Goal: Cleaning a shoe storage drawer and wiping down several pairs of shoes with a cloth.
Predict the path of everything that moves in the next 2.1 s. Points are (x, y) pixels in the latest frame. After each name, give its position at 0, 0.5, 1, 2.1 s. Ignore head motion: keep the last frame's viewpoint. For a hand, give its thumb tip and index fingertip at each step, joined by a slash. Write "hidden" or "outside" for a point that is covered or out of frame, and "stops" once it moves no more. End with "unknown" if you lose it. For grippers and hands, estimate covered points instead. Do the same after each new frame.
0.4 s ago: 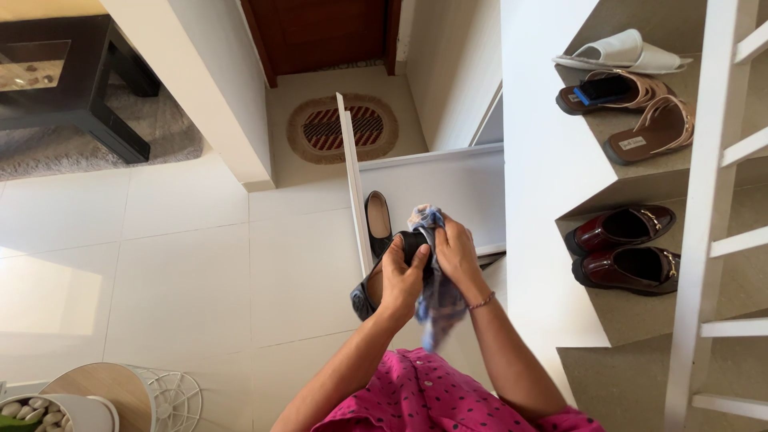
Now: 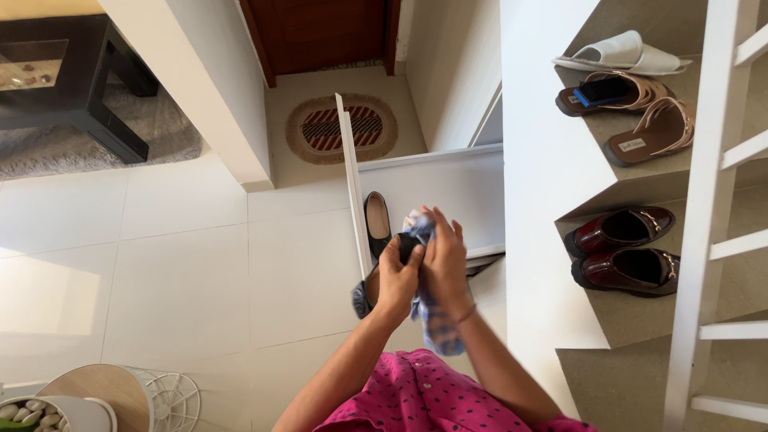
black ballet flat: (386, 274) (421, 249) (420, 265) (448, 275)
blue checkered cloth: (434, 294) (455, 293) (471, 274) (467, 283)
left hand: (420, 245)/(416, 239) (438, 243)/(430, 237) (438, 287)/(427, 265) (459, 313)/(457, 294)
right hand: (434, 236)/(426, 207) (473, 286)/(465, 270) (486, 269)/(486, 250) (477, 279)/(465, 264)

